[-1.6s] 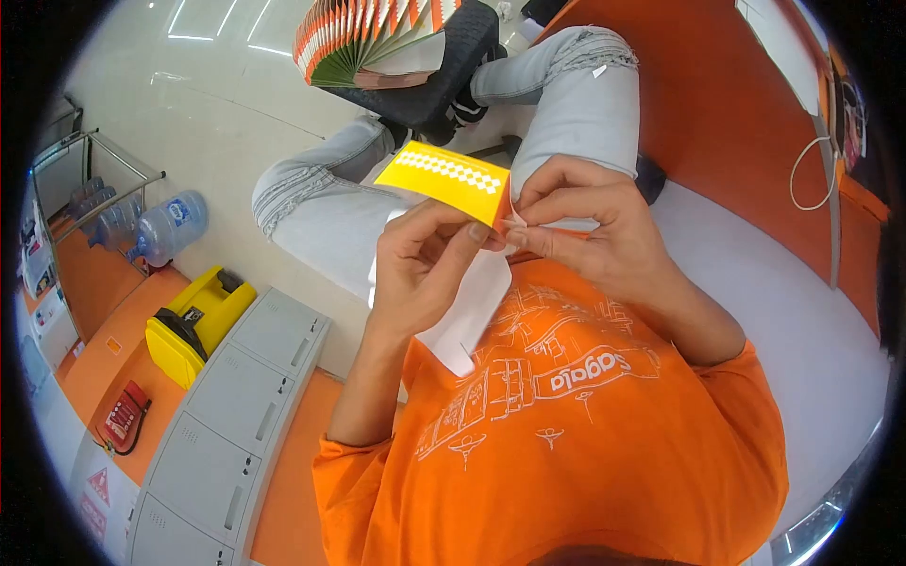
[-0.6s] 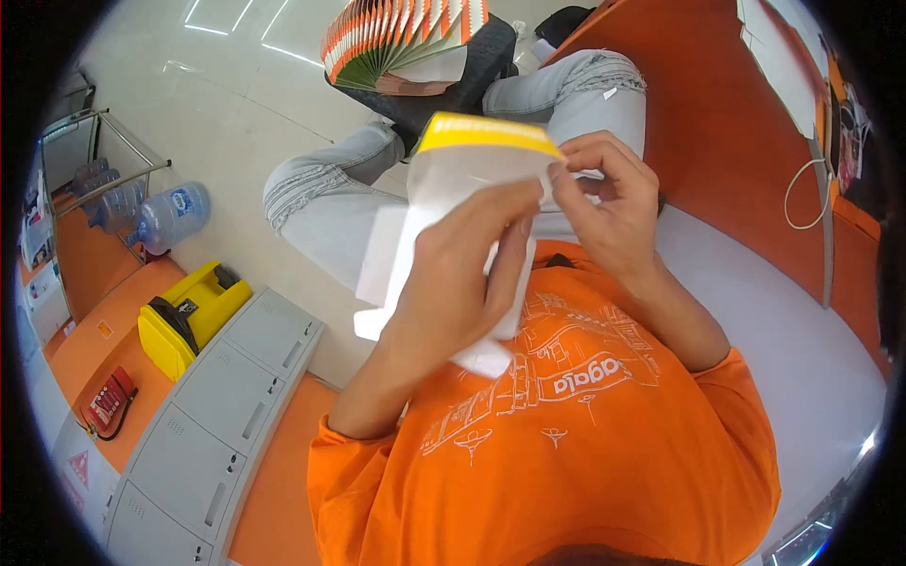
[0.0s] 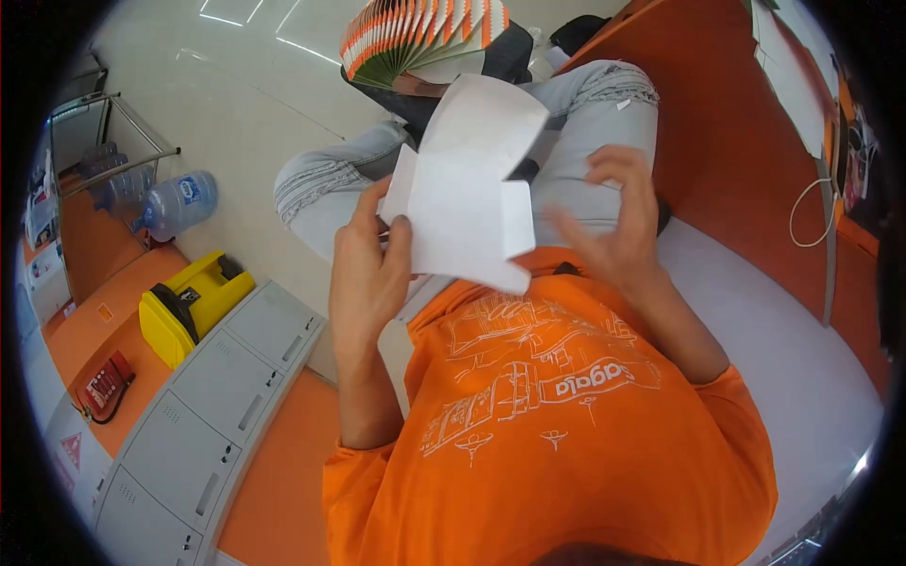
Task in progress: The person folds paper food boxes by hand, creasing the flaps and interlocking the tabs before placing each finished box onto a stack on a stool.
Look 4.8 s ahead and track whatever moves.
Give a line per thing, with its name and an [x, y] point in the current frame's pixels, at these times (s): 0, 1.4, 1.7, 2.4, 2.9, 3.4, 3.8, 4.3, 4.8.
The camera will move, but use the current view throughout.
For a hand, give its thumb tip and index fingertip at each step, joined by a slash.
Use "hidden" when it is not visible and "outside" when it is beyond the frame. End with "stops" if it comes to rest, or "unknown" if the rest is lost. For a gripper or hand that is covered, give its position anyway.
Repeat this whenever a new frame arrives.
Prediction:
printed paper food box: [464, 191] [514, 250] [519, 273] [498, 198] [513, 201] [505, 195] [504, 182] [506, 176] [510, 175]
left hand: [410, 220]/[410, 193] [534, 256]/[517, 247] [535, 255]/[531, 250] [512, 219]/[517, 212] [500, 201]/[499, 185] [535, 227]/[535, 215] [540, 222]/[542, 201] [540, 216]/[544, 194] [537, 215]/[544, 191]
right hand: [556, 208]/[585, 179] [554, 246]/[541, 236] [543, 240]/[541, 227] [549, 210]/[539, 205] [546, 222]/[541, 217] [558, 208]/[558, 208] [556, 216]/[560, 210] [557, 218]/[560, 214] [563, 213]/[562, 203]

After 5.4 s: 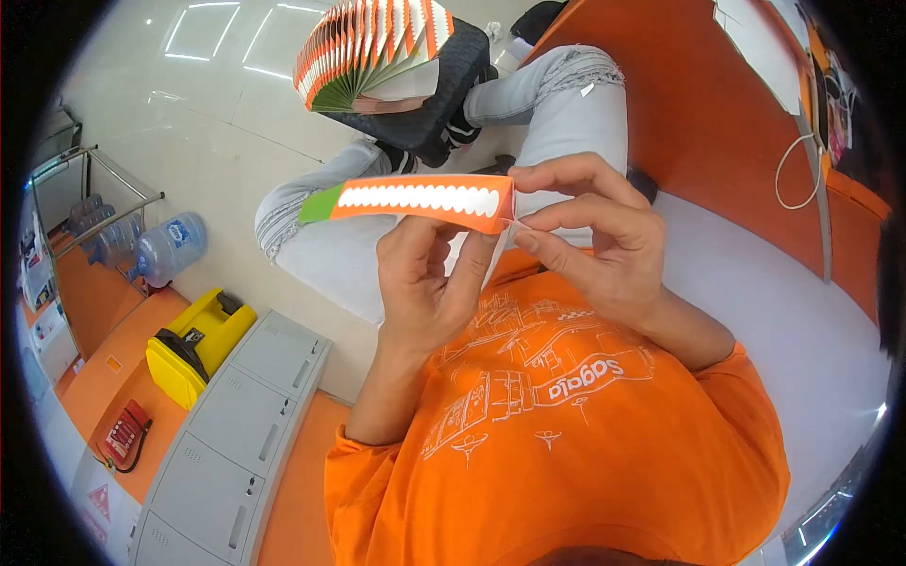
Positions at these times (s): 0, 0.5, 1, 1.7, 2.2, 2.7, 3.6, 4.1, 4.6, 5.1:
printed paper food box: [453, 209] [488, 214] [488, 202] [440, 178] [468, 226] [481, 199] [476, 263] [486, 159] [495, 196] [499, 196]
left hand: [486, 230]/[486, 198] [498, 225]/[504, 193] [499, 209]/[494, 178] [491, 217]/[482, 196] [432, 146]/[442, 151] [315, 286]/[260, 231] [424, 191]/[425, 191] [463, 224]/[470, 196] [470, 207]/[456, 202] [474, 209]/[450, 212]
right hand: [525, 239]/[520, 221] [519, 254]/[530, 215] [524, 244]/[531, 192] [527, 218]/[531, 167] [490, 236]/[487, 175] [543, 151]/[532, 155] [514, 206]/[488, 195] [504, 172]/[507, 144] [489, 204]/[487, 194] [490, 215]/[484, 193]

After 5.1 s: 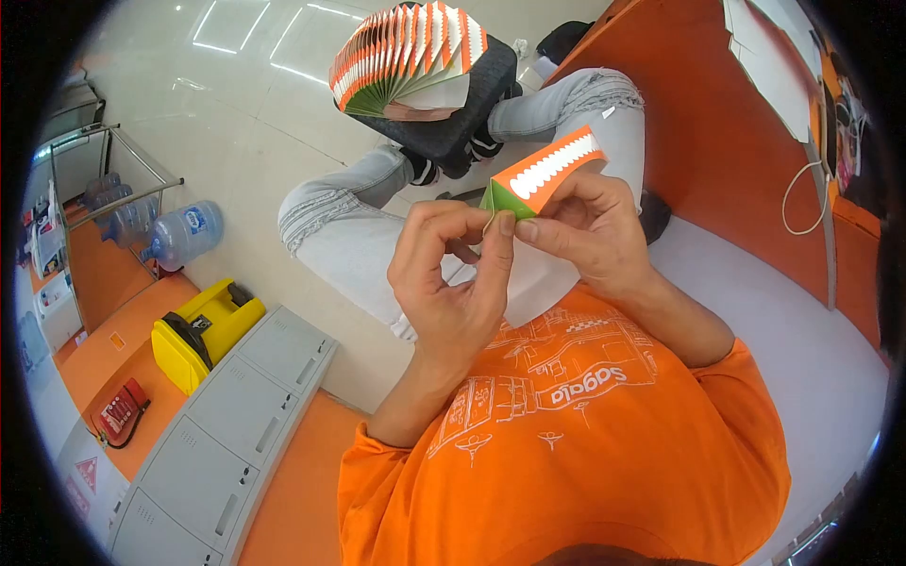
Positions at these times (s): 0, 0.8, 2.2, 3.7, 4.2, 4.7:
printed paper food box: [531, 212] [542, 210] [541, 212] [473, 271] [473, 274] [483, 284]
left hand: [508, 222]/[487, 223] [510, 239]/[496, 230] [503, 243]/[508, 216] [396, 176]/[377, 176] [408, 190]/[415, 159] [426, 209]/[426, 184]
right hand: [522, 229]/[517, 209] [528, 242]/[524, 219] [531, 222]/[519, 195] [522, 209]/[520, 155] [497, 210]/[502, 153] [483, 215]/[498, 186]

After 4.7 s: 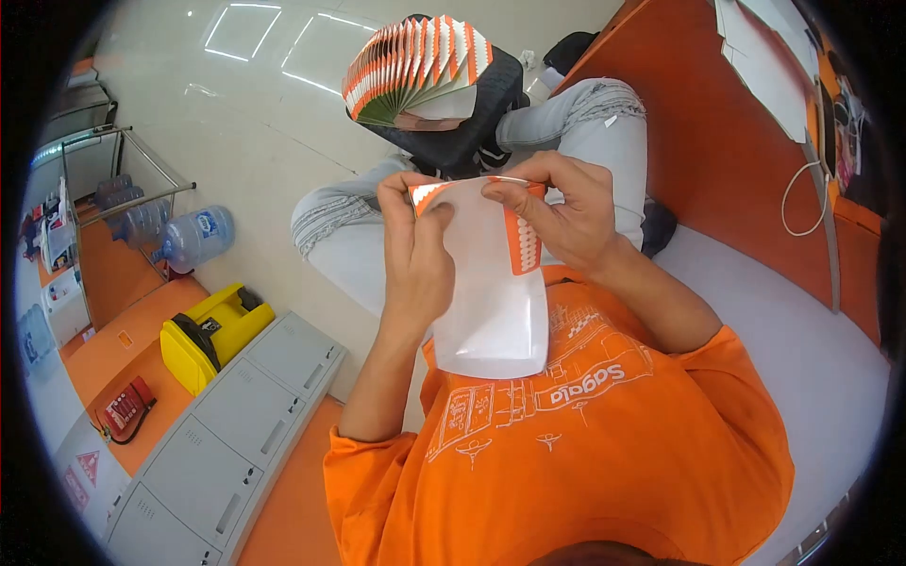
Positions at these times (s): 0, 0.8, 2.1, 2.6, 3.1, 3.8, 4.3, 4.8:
printed paper food box: [488, 272] [497, 261] [513, 50] [474, 55] hidden hidden hidden hidden
left hand: [436, 203]/[436, 181] [451, 198]/[446, 212] [306, 91]/[321, 102] [346, 77]/[372, 73] [342, 87]/[360, 82] [281, 181]/[285, 172] [276, 194]/[284, 188] [269, 176]/[271, 169]
right hand: [488, 207]/[501, 181] [510, 158]/[522, 177] [476, 101]/[471, 56] [407, 123]/[397, 92] [451, 135]/[474, 54] [811, 80]/[803, 70] [813, 70]/[806, 72] unknown

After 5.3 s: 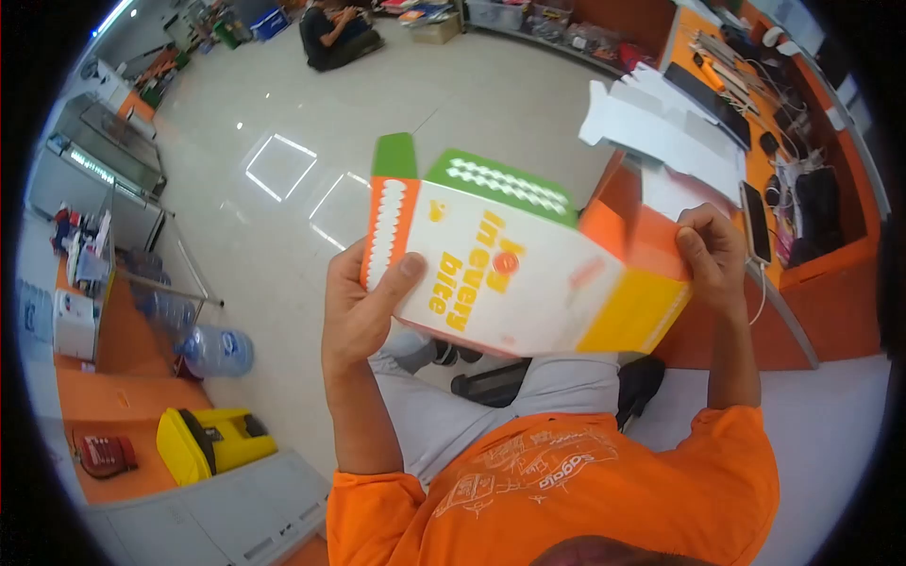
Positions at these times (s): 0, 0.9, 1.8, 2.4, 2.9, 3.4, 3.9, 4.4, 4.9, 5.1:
printed paper food box: [517, 262] [506, 336] [526, 375] [511, 305] [488, 297] [481, 297] [480, 301] [461, 319] [510, 360] [483, 351]
left hand: [414, 250]/[421, 234] [496, 344]/[498, 315] [547, 399]/[544, 397] [494, 291]/[505, 274] [516, 312]/[508, 302] [514, 325]/[508, 309] [513, 330]/[512, 308] [514, 321]/[517, 300] [515, 354]/[497, 321] [472, 306]/[454, 313]
right hand: [675, 238]/[675, 238] [583, 333]/[570, 324] [553, 361]/[556, 341] [549, 337]/[558, 309] [542, 296]/[535, 280] [536, 312]/[534, 301] [533, 327]/[531, 316] [526, 312]/[528, 292] [489, 289]/[481, 289] [498, 281]/[490, 258]

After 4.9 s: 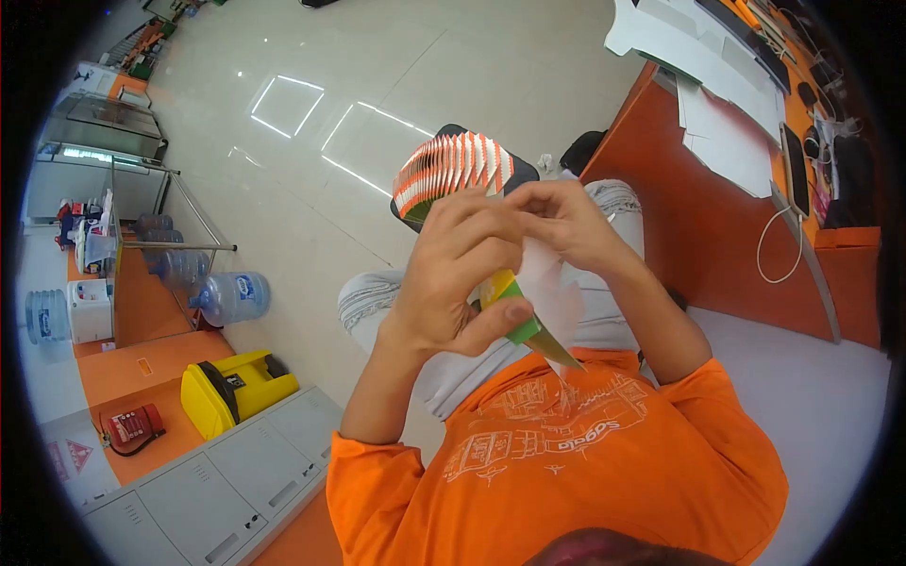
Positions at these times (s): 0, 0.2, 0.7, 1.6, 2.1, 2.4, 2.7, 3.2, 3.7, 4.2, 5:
printed paper food box: [531, 300] [499, 289] [462, 283] [502, 262] [489, 285] [491, 273] [493, 291] [477, 308] [538, 231] [510, 287] [448, 314]
left hand: [538, 304]/[516, 262] [484, 245]/[461, 253] [422, 236]/[417, 261] [469, 298]/[493, 273] [478, 302]/[485, 282] [481, 298]/[488, 281] [483, 304]/[487, 290] [483, 351]/[480, 340] [584, 364]/[571, 345] [520, 281]/[522, 277] [516, 300]/[516, 283]
right hand: [505, 219]/[497, 218] [517, 211]/[506, 182] [513, 299]/[511, 283] [517, 300]/[505, 279] [518, 297]/[512, 276] [518, 297]/[511, 281] [524, 302]/[522, 288] [519, 345]/[511, 321] [588, 300]/[601, 302] [564, 287]/[567, 279] [559, 293]/[559, 291]

